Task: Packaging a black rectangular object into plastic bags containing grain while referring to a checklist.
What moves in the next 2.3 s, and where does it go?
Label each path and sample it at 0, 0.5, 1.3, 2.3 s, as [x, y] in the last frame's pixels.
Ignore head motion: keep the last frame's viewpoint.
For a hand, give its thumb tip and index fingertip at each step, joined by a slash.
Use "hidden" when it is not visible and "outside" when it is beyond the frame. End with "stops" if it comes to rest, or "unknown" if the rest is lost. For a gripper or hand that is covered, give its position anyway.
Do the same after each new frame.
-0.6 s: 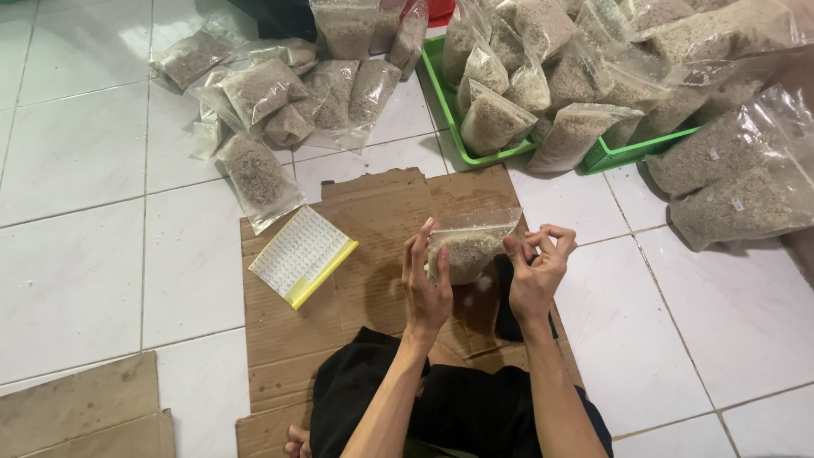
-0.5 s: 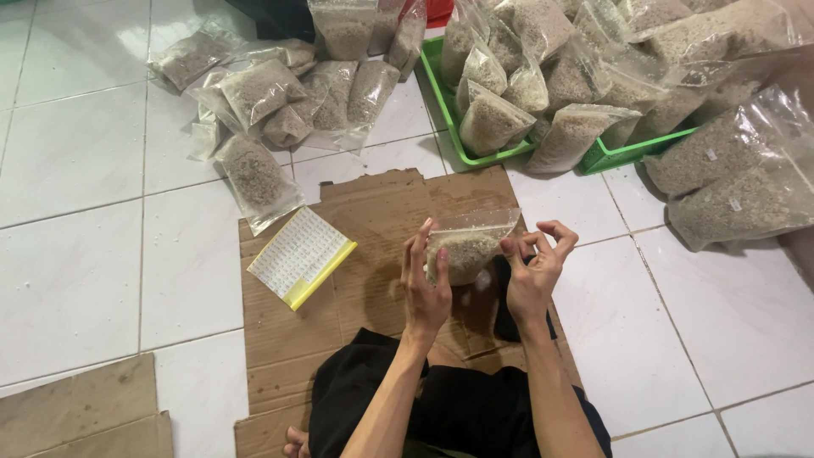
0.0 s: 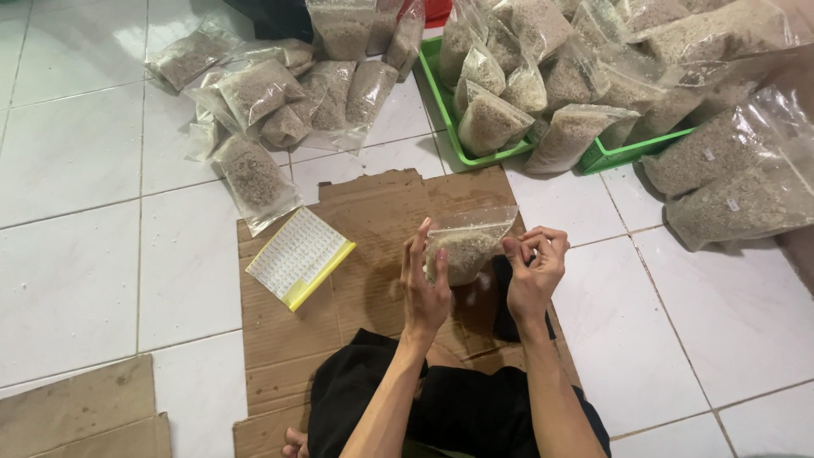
left hand: [443, 249]/[429, 219] [439, 251]/[429, 221] [440, 250]/[438, 233] [435, 248]/[437, 245]
right hand: [500, 234]/[520, 266] [507, 237]/[520, 216] [493, 241]/[508, 216] [514, 243]/[533, 227]

